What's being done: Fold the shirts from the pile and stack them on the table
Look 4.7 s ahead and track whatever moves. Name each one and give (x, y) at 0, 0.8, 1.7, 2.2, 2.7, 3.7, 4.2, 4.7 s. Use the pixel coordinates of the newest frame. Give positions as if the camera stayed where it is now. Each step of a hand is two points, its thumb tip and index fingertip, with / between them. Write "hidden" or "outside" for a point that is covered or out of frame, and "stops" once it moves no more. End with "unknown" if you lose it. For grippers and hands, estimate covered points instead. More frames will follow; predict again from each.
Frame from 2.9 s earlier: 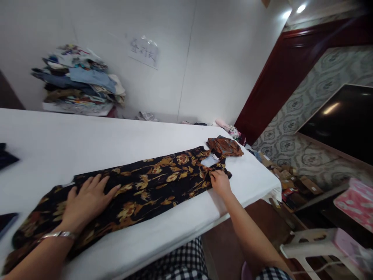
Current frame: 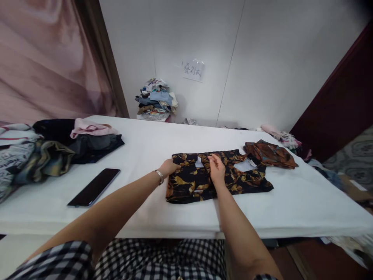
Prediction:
black shirt with gold floral print: (213, 177) (181, 176) (197, 175) (196, 173) (198, 175) (197, 175) (202, 144) (186, 185)
right hand: (211, 159)/(211, 154) (168, 186)/(169, 174) (193, 158)/(185, 159) (195, 171)/(199, 158) (203, 176)/(208, 162) (204, 182)/(204, 187) (220, 153)/(222, 147) (213, 202)/(204, 198)

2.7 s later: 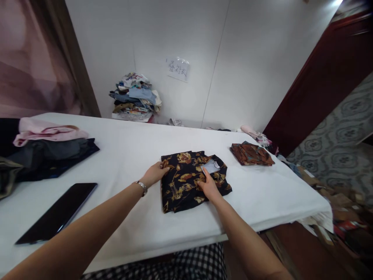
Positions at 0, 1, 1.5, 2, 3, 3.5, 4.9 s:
black shirt with gold floral print: (191, 180) (190, 179) (196, 148) (180, 192) stops
left hand: (169, 168)/(167, 166) (193, 159)/(190, 157) (187, 132)/(188, 131) unknown
right hand: (197, 181)/(201, 166) (201, 188)/(200, 192) (216, 157)/(216, 151) (210, 207)/(201, 204) (210, 190)/(210, 185) (206, 184)/(205, 176) (187, 194)/(188, 180)

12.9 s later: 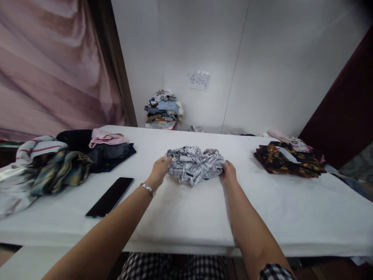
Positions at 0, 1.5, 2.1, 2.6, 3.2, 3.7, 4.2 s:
black and white newspaper-print shirt: (195, 165) (201, 165) (195, 169) (206, 178) (191, 181) (193, 176) (199, 181)
left hand: (173, 159)/(173, 161) (192, 195)/(194, 195) (190, 194)/(193, 193) (190, 183)/(194, 182) (177, 200)/(179, 201) (175, 167)/(169, 167) (172, 161)/(175, 157)
right hand: (221, 164)/(225, 158) (246, 169)/(248, 163) (212, 181)/(210, 182) (263, 197)/(263, 195) (193, 164)/(195, 162) (207, 143)/(209, 146) (228, 165)/(226, 159)

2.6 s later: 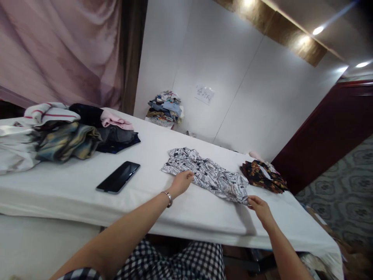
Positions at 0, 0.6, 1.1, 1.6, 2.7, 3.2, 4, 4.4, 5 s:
black and white newspaper-print shirt: (207, 175) (195, 176) (196, 174) (201, 179) (203, 169) (205, 135) (209, 133) (192, 161) (194, 160)
left hand: (193, 177)/(195, 177) (180, 190)/(180, 191) (179, 162)/(172, 162) (178, 156)/(180, 154) (198, 144)/(198, 134) unknown
right hand: (247, 197)/(247, 197) (194, 163)/(195, 162) (210, 148)/(209, 151) (223, 169)/(221, 165) (202, 138)/(202, 138) (232, 74)/(220, 81) (262, 149)/(264, 146) (239, 180)/(241, 180) (223, 181)/(223, 173)

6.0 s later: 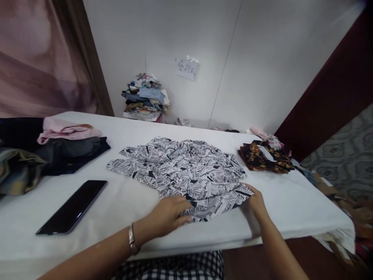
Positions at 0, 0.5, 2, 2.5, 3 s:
black and white newspaper-print shirt: (186, 175) (186, 181) (178, 97) (181, 182) (177, 190)
left hand: (189, 217)/(189, 211) (148, 190)/(155, 191) (114, 38)/(114, 33) (112, 186)/(129, 177) (119, 209)/(140, 192)
right hand: (244, 191)/(240, 184) (247, 185)/(241, 183) (271, 97)/(266, 88) (243, 172)/(237, 170) (242, 189)/(235, 176)

